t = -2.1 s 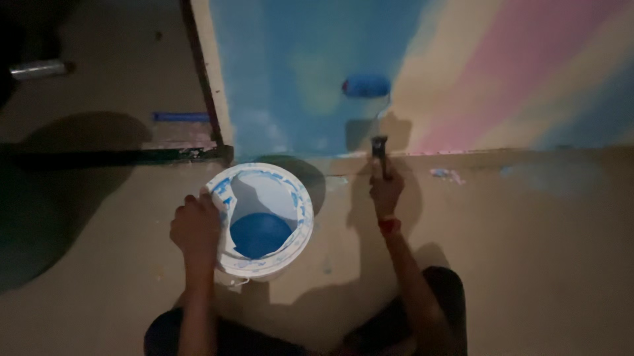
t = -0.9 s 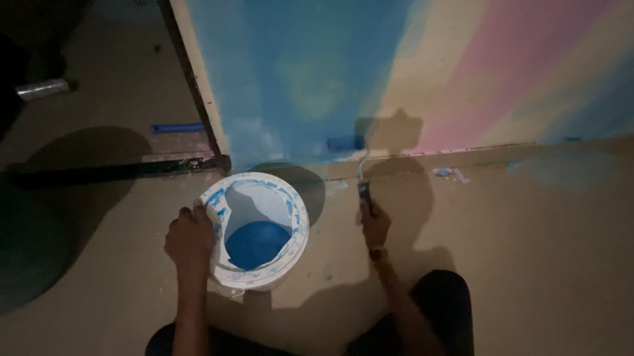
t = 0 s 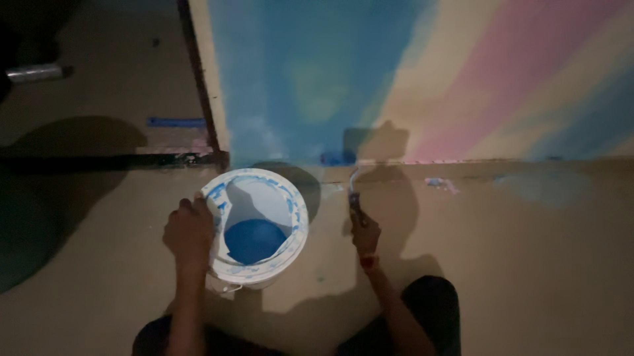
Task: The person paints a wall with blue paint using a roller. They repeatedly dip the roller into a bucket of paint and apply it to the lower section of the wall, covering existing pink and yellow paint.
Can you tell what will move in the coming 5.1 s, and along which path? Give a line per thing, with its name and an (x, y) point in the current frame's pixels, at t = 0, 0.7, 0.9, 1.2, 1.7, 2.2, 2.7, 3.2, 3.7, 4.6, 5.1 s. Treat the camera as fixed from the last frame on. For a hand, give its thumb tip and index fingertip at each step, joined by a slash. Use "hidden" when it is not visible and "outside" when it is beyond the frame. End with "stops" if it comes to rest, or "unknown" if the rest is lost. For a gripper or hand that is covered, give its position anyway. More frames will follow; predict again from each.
small blue paint roller with black handle: (352, 182) (307, 188) (312, 191) (311, 190) (339, 154) (326, 192) (346, 141) (354, 95) (341, 153) (344, 123) (345, 94)
left hand: (197, 193)/(192, 206) (206, 201)/(200, 215) (203, 203)/(197, 218) (200, 205)/(195, 220) (187, 212)/(185, 226) (182, 210)/(180, 226) (193, 205)/(190, 222) (199, 201)/(196, 214) (212, 201)/(207, 213) (218, 207)/(218, 197) (218, 206)/(219, 200)
right hand: (353, 212)/(352, 213) (313, 226)/(312, 232) (314, 227)/(313, 223) (311, 222)/(311, 224) (338, 195)/(335, 203) (324, 225)/(325, 238) (344, 183)/(343, 189) (356, 148)/(357, 152) (342, 188)/(343, 200) (354, 164)/(354, 171) (346, 138)/(344, 156)

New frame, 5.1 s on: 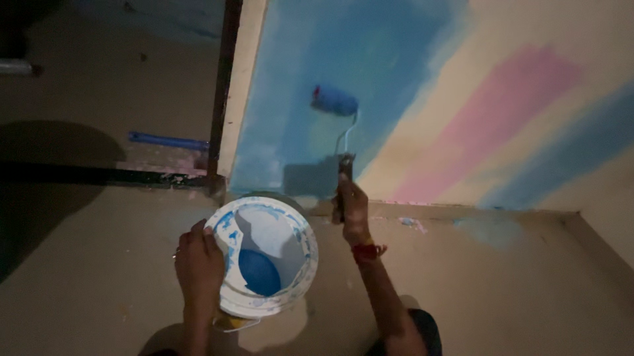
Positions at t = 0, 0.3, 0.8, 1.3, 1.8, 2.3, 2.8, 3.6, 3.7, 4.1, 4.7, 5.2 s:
small blue paint roller with black handle: (346, 136) (350, 124) (358, 134) (378, 88) (347, 182) (370, 131) (338, 158) (351, 104) (371, 79) (350, 179) (410, 74) (358, 146)
right hand: (343, 175)/(337, 191) (341, 166)/(333, 180) (357, 172)/(350, 193) (368, 130)/(356, 153) (344, 220)/(340, 236) (365, 173)/(361, 190) (337, 194)/(334, 211) (345, 147)/(338, 169) (358, 130)/(353, 150) (345, 217)/(342, 232) (393, 113)/(385, 132) (350, 181)/(344, 196)

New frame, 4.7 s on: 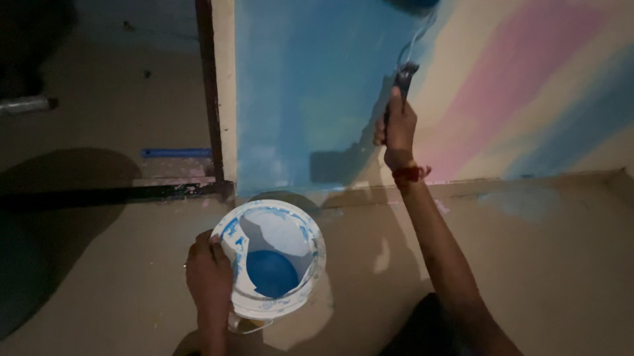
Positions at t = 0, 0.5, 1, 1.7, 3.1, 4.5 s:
small blue paint roller with black handle: (409, 49) (364, 134) (355, 155) (329, 139) (364, 84) (339, 129)
left hand: (213, 238)/(213, 232) (215, 233)/(216, 228) (200, 233)/(202, 228) (184, 233)/(184, 231) (208, 234)/(206, 229) (189, 225)/(180, 226)
right hand: (396, 94)/(390, 116) (360, 171)/(357, 186) (348, 189)/(344, 194) (323, 176)/(319, 188) (359, 129)/(354, 143) (335, 170)/(333, 184)

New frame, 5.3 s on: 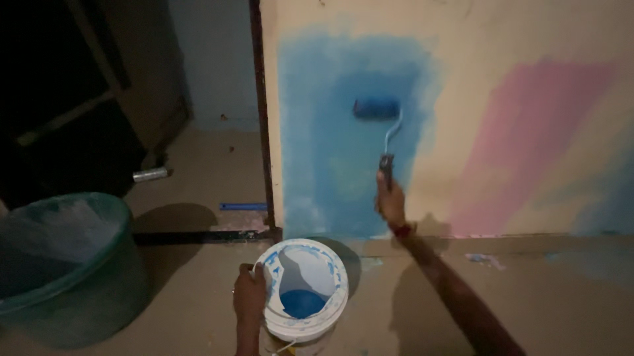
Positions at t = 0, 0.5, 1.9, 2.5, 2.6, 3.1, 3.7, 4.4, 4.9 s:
small blue paint roller with black handle: (386, 138) (372, 217) (368, 207) (371, 193) (371, 225) (384, 139) (379, 211) (371, 221) (383, 168)
right hand: (380, 175)/(378, 188) (367, 248)/(369, 257) (360, 240)/(361, 243) (367, 224)/(369, 235) (369, 259)/(371, 270) (384, 181)/(377, 192) (377, 245)/(376, 254) (368, 252)/(369, 258) (376, 207)/(374, 218)

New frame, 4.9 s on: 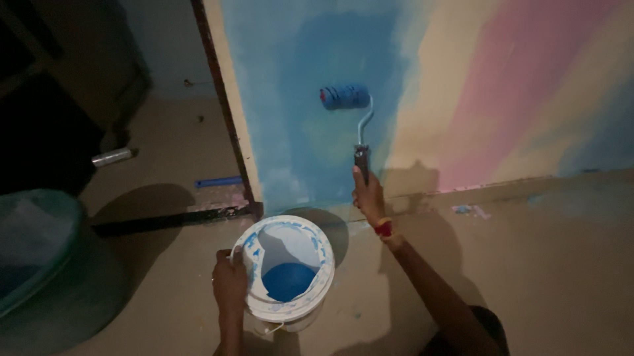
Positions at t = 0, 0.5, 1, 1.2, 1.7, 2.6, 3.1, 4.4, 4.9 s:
small blue paint roller with black handle: (361, 128) (356, 161) (359, 138) (351, 139) (333, 137) (335, 137) (336, 111) (336, 87) (338, 180)
left hand: (236, 248)/(230, 254) (240, 245)/(233, 250) (244, 243)/(230, 239) (328, 205)/(314, 203) (343, 175)/(337, 183) (350, 172)/(345, 178) (346, 150)/(339, 159) (348, 127)/(338, 134) (350, 206)/(346, 215)
right hand: (356, 170)/(356, 181) (351, 195)/(355, 211) (353, 199)/(365, 188) (346, 211)/(354, 193) (368, 269)/(370, 249) (373, 287)/(372, 287) (372, 289)/(370, 293) (373, 288)/(370, 295) (372, 296)/(372, 296)

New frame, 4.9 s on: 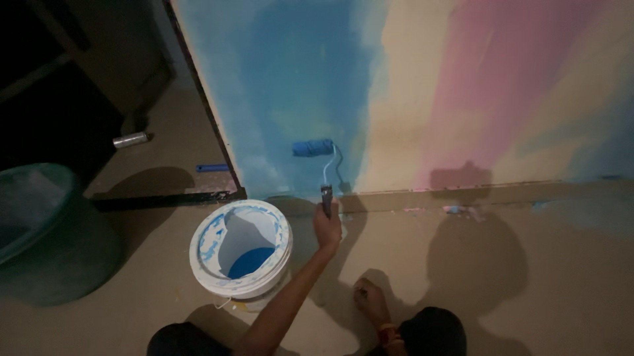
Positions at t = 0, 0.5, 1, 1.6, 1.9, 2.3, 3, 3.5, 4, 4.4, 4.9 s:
small blue paint roller with black handle: (326, 171) (310, 79) (320, 141) (317, 104) (318, 125) (314, 89) (318, 78) (331, 148) (323, 80) (336, 168) (333, 165)
left hand: (335, 198)/(333, 207) (323, 122)/(321, 132) (330, 170)/(330, 180) (330, 142)/(331, 152) (330, 159)/(329, 168) (325, 129)/(326, 139) (327, 121)/(325, 134) (343, 177)/(343, 190) (336, 121)/(333, 135) (348, 198)/(348, 206) (344, 192)/(345, 201)

